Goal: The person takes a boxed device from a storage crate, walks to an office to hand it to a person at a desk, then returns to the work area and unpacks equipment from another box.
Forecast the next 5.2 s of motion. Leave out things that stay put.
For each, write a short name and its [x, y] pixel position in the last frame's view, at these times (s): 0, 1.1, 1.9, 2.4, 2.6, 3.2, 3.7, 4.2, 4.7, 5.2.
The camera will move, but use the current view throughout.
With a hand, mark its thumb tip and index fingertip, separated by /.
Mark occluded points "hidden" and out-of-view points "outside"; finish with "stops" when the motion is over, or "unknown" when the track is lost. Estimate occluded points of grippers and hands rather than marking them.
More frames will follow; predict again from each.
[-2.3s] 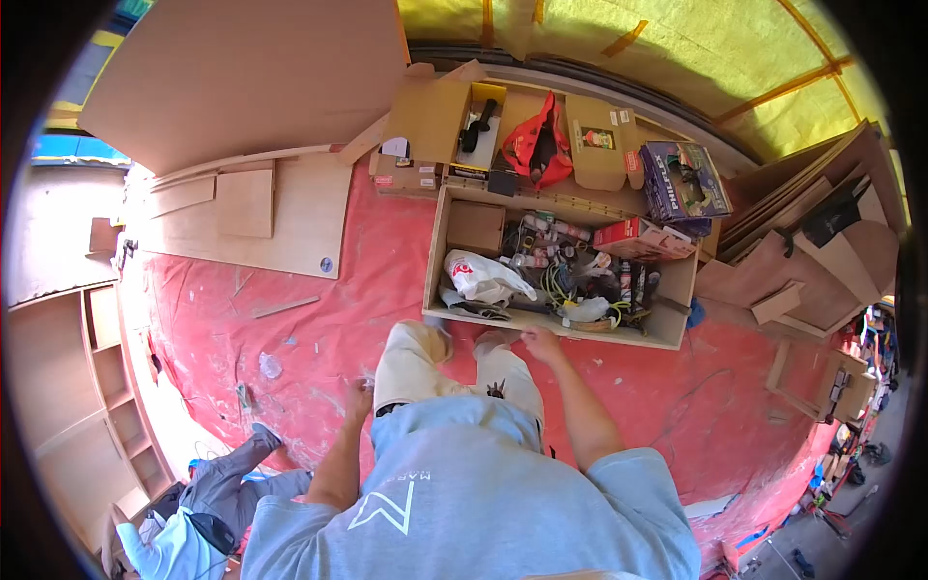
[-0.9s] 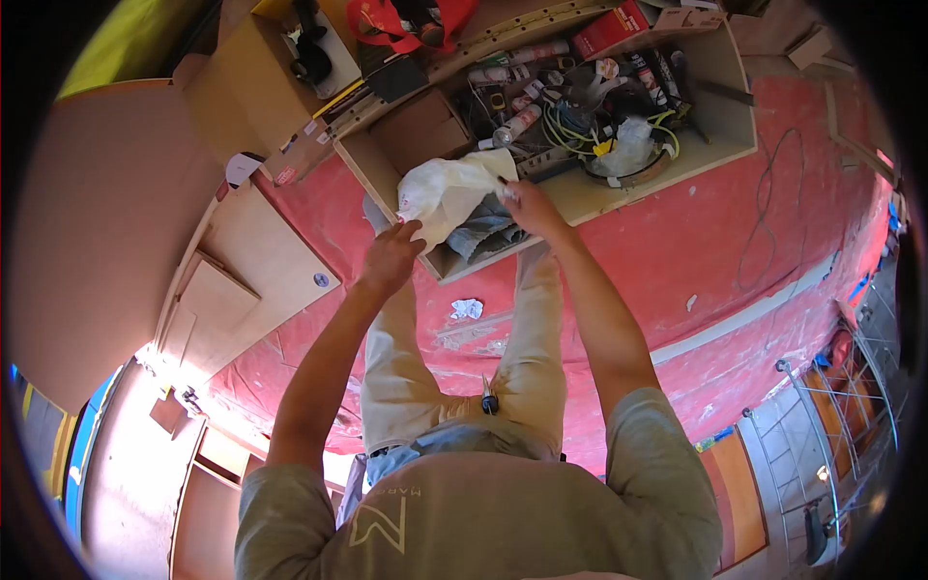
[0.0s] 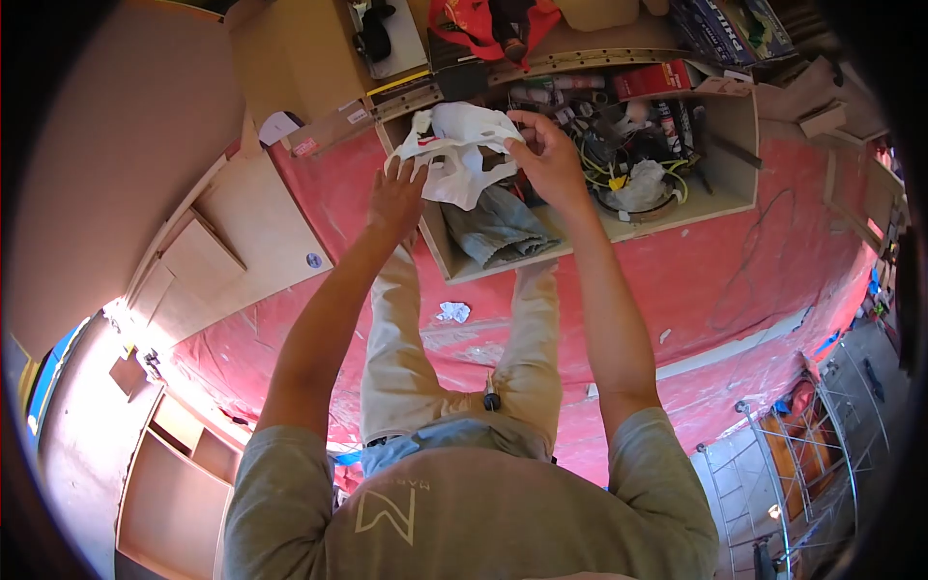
black product box: [461, 80] [461, 80] [466, 54] [482, 59] [487, 63] [502, 116] [501, 157] [472, 196] [507, 200] [522, 219]
white plastic bag: [458, 152] [380, 115] [360, 107] stops
yellow-edged cardboard box with lid: [348, 51] [348, 51] [335, 28] [345, 30] [346, 28] [338, 37] stops
left hand: [417, 197]/[421, 167] [333, 175]/[331, 163] [291, 100]/[259, 95] [283, 105]/[272, 91] [288, 97]/[277, 82] [384, 99]/[341, 65] [444, 104]/[446, 122] [417, 180]/[450, 174] [409, 160]/[486, 171] [464, 181]/[510, 189]
right hand: [508, 145]/[511, 117] [460, 145]/[466, 107] [448, 74]/[487, 39] [501, 67]/[509, 60] [504, 72]/[514, 68] [540, 140]/[517, 133] [567, 163]/[535, 169] [523, 229]/[555, 175] [547, 321]/[593, 282] [551, 338]/[584, 305]

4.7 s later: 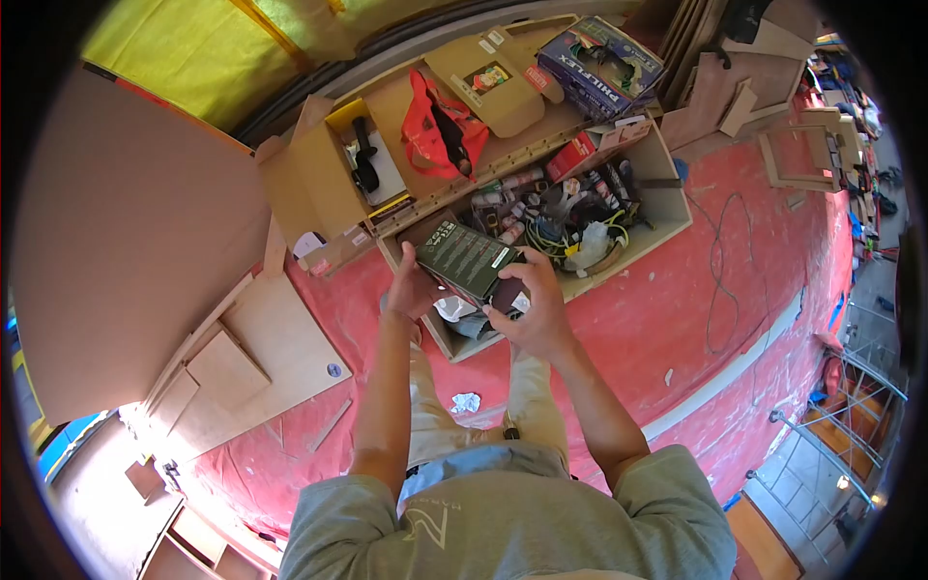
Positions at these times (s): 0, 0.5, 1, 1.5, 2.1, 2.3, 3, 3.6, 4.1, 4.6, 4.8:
black product box: [470, 264] [484, 276] [494, 293] [494, 316] [481, 321] [479, 318] [466, 292] [449, 307] [430, 318] [393, 322] [453, 353]
left hand: [405, 242]/[450, 244] [439, 253]/[469, 255] [457, 257]/[491, 262] [457, 297]/[488, 298] [444, 306]/[474, 305] [443, 302]/[471, 303] [428, 266]/[462, 256] [408, 266]/[451, 257] [409, 269]/[444, 259] [358, 281]/[408, 283] [397, 311]/[441, 325]
right hand: [496, 307]/[508, 271] [502, 318]/[507, 284] [512, 343]/[517, 299] [506, 360]/[519, 312] [494, 353]/[493, 310] [493, 352]/[493, 310] [520, 363]/[528, 329] [496, 348]/[480, 305] [466, 365]/[434, 327] [431, 431]/[438, 360] [475, 513]/[472, 454]

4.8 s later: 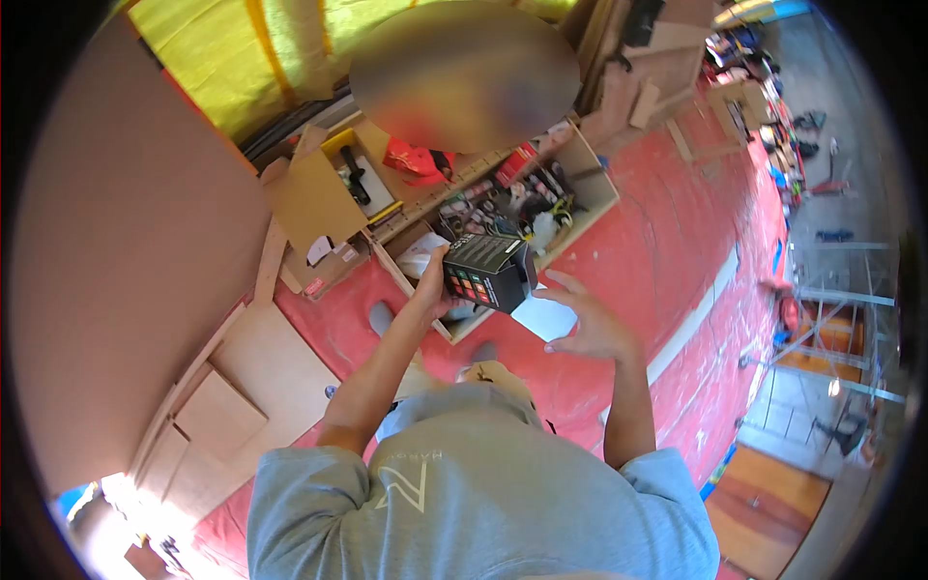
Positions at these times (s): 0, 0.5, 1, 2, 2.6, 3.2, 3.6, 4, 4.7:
black product box: [489, 273] [583, 426] [644, 490] [692, 489] [683, 511] [629, 548] [649, 545] [662, 543] [685, 534]
left hand: [446, 247]/[474, 257] [558, 384]/[566, 393] [648, 463]/[638, 473] [694, 487]/[705, 477] [689, 509]/[698, 505] [689, 540]/[688, 543] unknown
right hand: [552, 350]/[540, 292] [594, 448]/[615, 432] [651, 505]/[667, 497] [684, 504]/[679, 500] [674, 521]/[674, 512] [632, 553]/[621, 554] unknown

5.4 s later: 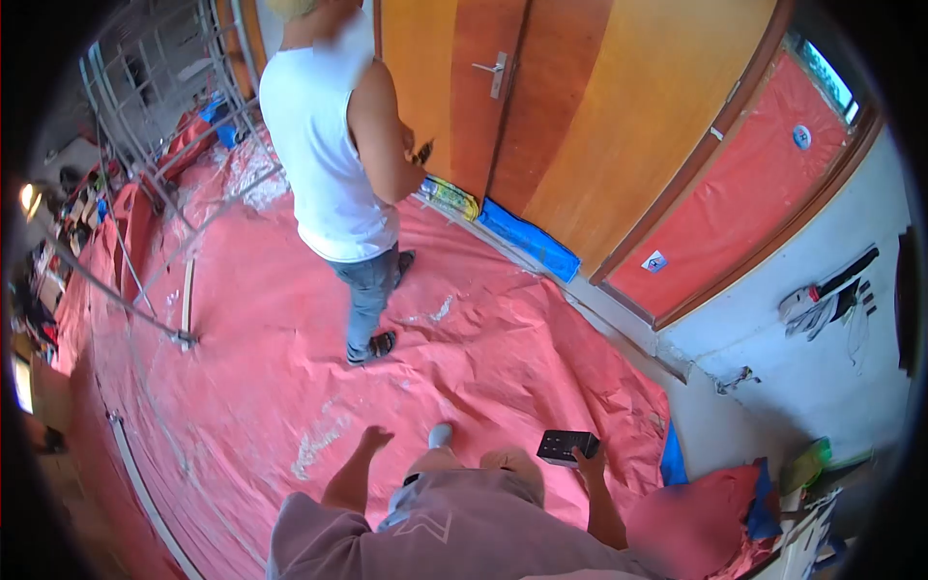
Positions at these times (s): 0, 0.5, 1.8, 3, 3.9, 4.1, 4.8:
black product box: [567, 448] [571, 375] [531, 295] [473, 133] [501, 110] [507, 111] [514, 121]
wooden door leaf with metal handle: [447, 94] [447, 94] [395, 31] [376, 62] [347, 82] [352, 77] [405, 97]
left hand: [395, 438]/[386, 437] [411, 346]/[397, 347] [387, 47]/[368, 33] [334, 35]/[319, 48] [373, 111]/[369, 112] [389, 114]/[388, 115] [430, 109]/[426, 112]
right hand: [573, 450]/[603, 438] [567, 374]/[594, 362] [526, 288]/[565, 285] [479, 128]/[484, 131] [511, 105]/[509, 112] [516, 108]/[513, 113] [520, 116]/[522, 125]

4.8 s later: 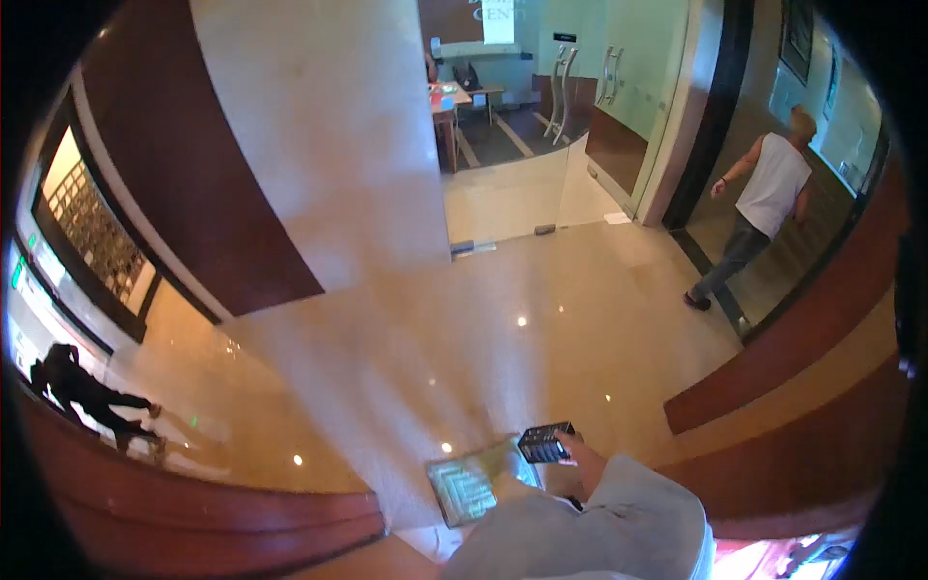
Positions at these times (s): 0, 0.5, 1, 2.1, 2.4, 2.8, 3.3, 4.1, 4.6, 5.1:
black product box: [547, 444] [571, 381] [592, 281] [601, 84] [598, 62] [593, 55] [602, 44] [552, 46] [500, 37] [505, 34]
left hand: [424, 550]/[415, 548] [438, 466]/[427, 466] [452, 373]/[447, 380] [511, 188]/[505, 192] [533, 163]/[529, 167] [571, 122]/[566, 125] [604, 175]/[605, 180] [589, 183]/[589, 186] [566, 124]/[567, 126] [565, 126]/[564, 129]
right hand: [555, 434]/[561, 436] [575, 373]/[573, 374] [587, 265]/[593, 270] [613, 93]/[619, 101] [612, 75]/[606, 77] [601, 68]/[597, 71] [605, 64]/[601, 69] [539, 55]/[540, 59] [491, 53]/[489, 46] [498, 55]/[497, 48]

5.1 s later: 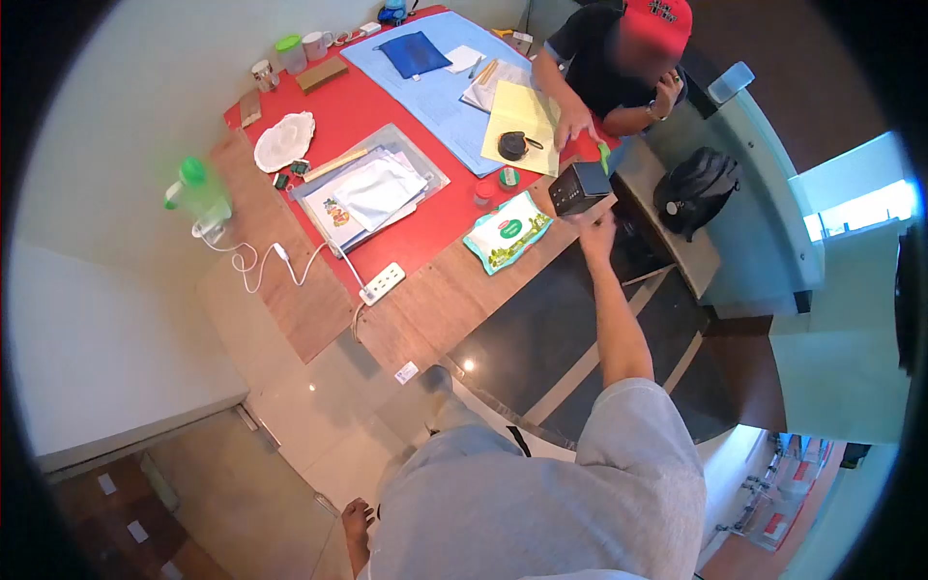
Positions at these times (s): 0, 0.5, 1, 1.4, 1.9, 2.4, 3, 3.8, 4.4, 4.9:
left hand: [361, 502]/[361, 499] [353, 510]/[354, 506] [373, 558]/[376, 558] [429, 578]/[428, 577] outside outside outside outside outside outside
right hand: [579, 216]/[606, 196] [539, 310]/[548, 295] [499, 503]/[498, 493] [484, 483]/[480, 465] [542, 524]/[546, 520] [452, 575]/[446, 563] [393, 579]/[394, 571] outside outside outside

